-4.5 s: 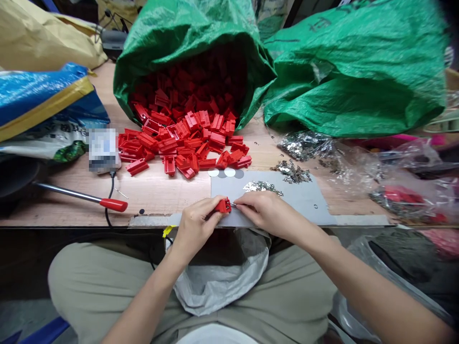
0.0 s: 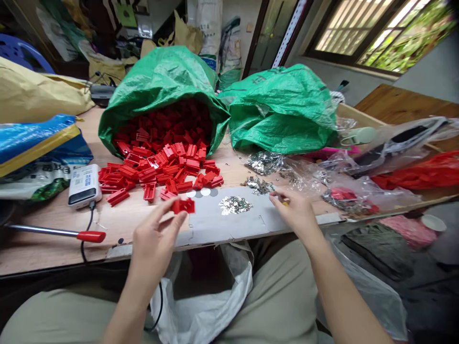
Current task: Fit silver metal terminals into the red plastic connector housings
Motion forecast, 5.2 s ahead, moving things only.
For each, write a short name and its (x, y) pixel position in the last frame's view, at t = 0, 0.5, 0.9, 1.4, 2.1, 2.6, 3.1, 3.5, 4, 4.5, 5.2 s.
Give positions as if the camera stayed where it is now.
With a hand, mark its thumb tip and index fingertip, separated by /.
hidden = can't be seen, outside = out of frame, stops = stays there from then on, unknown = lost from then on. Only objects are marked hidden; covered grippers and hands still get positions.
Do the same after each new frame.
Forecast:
small yellow-handled screwdriver: (283, 199) (257, 208) (229, 223) (221, 227) (240, 277) (236, 263) (261, 205) (264, 204) (226, 220) (222, 215) (222, 229)
red plastic connector housing: (183, 205) (201, 226) (202, 230) (203, 232) (220, 287) (219, 268) (197, 225) (193, 226) (204, 230) stops
left hand: (183, 210)/(179, 197) (202, 233)/(194, 218) (208, 242)/(202, 222) (206, 244)/(199, 226) (213, 299)/(223, 281) (212, 273)/(211, 253) (191, 216)/(190, 210) (187, 214)/(193, 213) (204, 235)/(206, 223) stops
right hand: (270, 196)/(270, 196) (242, 205)/(244, 205) (211, 224)/(212, 216) (209, 224)/(207, 231) (229, 285)/(216, 276) (227, 275)/(221, 273) (255, 204)/(255, 206) (253, 204)/(254, 205) (211, 222)/(211, 216) (210, 224)/(210, 217) (219, 228)/(217, 229)

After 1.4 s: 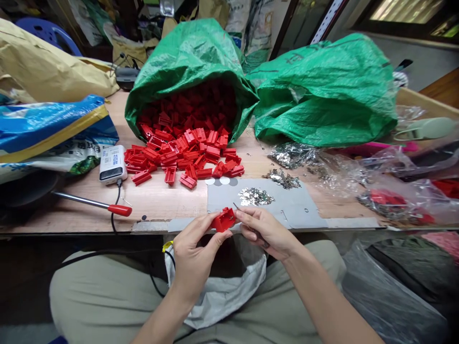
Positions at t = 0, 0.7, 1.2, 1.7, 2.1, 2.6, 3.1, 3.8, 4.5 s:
small yellow-handled screwdriver: (244, 217) (261, 269) (256, 255) (285, 200) (289, 199) (247, 211) (242, 206) (242, 220) (240, 219)
red plastic connector housing: (224, 220) (240, 276) (238, 257) (218, 213) (214, 214) (224, 219) stops
left hand: (227, 232)/(222, 214) (232, 285)/(246, 270) (231, 261)/(231, 241) (213, 203)/(211, 197) (209, 200)/(214, 201) (223, 223)/(227, 212) stops
right hand: (232, 213)/(227, 220) (251, 275)/(234, 264) (248, 264)/(240, 262) (278, 199)/(278, 201) (276, 198)/(277, 199) (232, 212)/(231, 206) (230, 213)/(229, 206) (240, 218)/(236, 219) (236, 218)/(235, 223)

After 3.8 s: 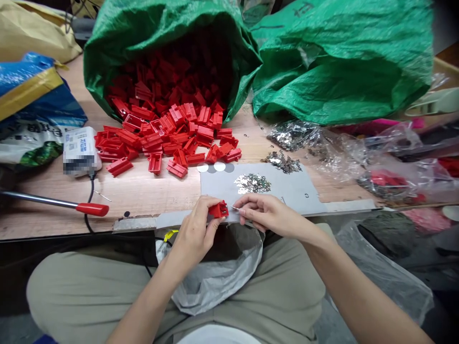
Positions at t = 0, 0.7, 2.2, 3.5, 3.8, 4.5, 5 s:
small yellow-handled screwdriver: (241, 211) (238, 210) (235, 209) (232, 211) (247, 208) (240, 227) (244, 227)
left hand: (219, 216)/(222, 204) (219, 216)/(223, 205) (221, 217)/(226, 204) (219, 216)/(228, 204) (220, 217)/(224, 206) (211, 210)/(218, 209) (215, 211)/(221, 206)
right hand: (239, 210)/(233, 210) (234, 210)/(232, 213) (232, 211)/(231, 216) (236, 211)/(235, 217) (238, 209)/(233, 211) (242, 234)/(231, 217) (242, 227)/(234, 215)

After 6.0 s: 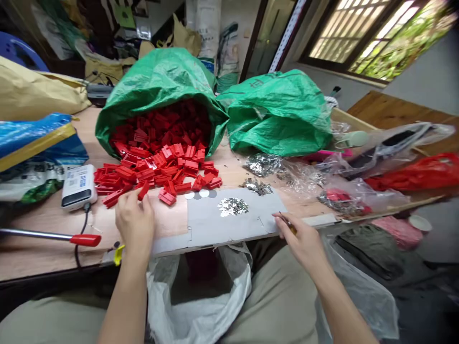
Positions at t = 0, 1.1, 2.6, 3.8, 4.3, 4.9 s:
small yellow-handled screwdriver: (289, 225) (242, 182) (261, 207) (232, 230) (237, 247) (228, 212)
red plastic connector housing: (143, 191) (198, 236) (181, 226) (207, 244) (213, 259) (196, 231)
left hand: (147, 197)/(145, 190) (197, 243)/(196, 233) (186, 234)/(179, 225) (206, 254)/(208, 243) (210, 270)/(217, 261) (198, 236)/(199, 224)
right hand: (277, 218)/(273, 215) (241, 185)/(241, 186) (249, 204)/(250, 201) (215, 236)/(216, 243) (218, 256)/(214, 257) (226, 215)/(222, 215)

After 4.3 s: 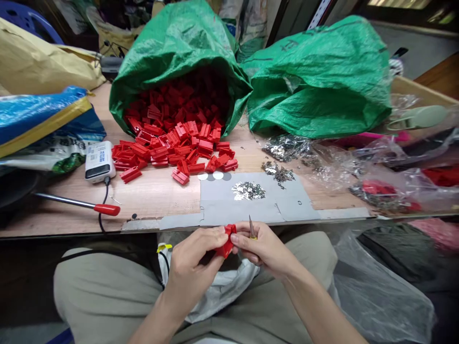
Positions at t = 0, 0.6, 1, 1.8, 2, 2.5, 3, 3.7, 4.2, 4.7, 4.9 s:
small yellow-handled screwdriver: (252, 232) (244, 196) (237, 195) (231, 201) (228, 202) (231, 207) (228, 210) (226, 209) (232, 209) (222, 209) (223, 208)
red plastic connector housing: (227, 241) (210, 212) (209, 210) (208, 211) (207, 211) (208, 210) stops
left hand: (223, 250)/(232, 243) (212, 217)/(214, 205) (211, 215)/(214, 203) (210, 216)/(209, 209) (209, 215)/(208, 209) (209, 215)/(213, 204) stops
right hand: (232, 238)/(227, 238) (242, 199)/(238, 199) (244, 197)/(243, 201) (217, 203)/(218, 208) (216, 204)/(219, 209) (230, 209)/(226, 208) (226, 208)/(220, 210) (225, 207)/(218, 210) (226, 209)/(218, 208) (224, 209)/(220, 213) (223, 208)/(220, 211)

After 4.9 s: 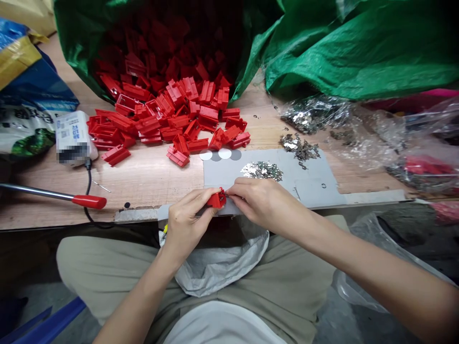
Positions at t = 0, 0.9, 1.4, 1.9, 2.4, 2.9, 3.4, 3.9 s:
small yellow-handled screwdriver: (231, 195) (239, 228) (263, 197) (364, 180) (320, 162) (265, 204) (269, 213) (245, 211)
red plastic connector housing: (217, 199) (219, 214) (229, 230) hidden hidden hidden hidden hidden
red plastic connector housing: (178, 156) (178, 156) (178, 156) (179, 157) (206, 193) (225, 214) (226, 217) (228, 225)
left hand: (215, 204)/(223, 191) (209, 210)/(220, 209) (224, 228)/(231, 231) (194, 172)/(173, 148) (210, 209)/(196, 176) (228, 232)/(224, 196) (232, 235)/(228, 199) (239, 252)/(233, 206)
right hand: (232, 195)/(227, 198) (249, 232)/(225, 218) (266, 204)/(254, 189) (342, 170)/(334, 167) (307, 161)/(305, 162) (237, 202)/(236, 191) (239, 211)/(237, 205) (238, 222)/(233, 213)

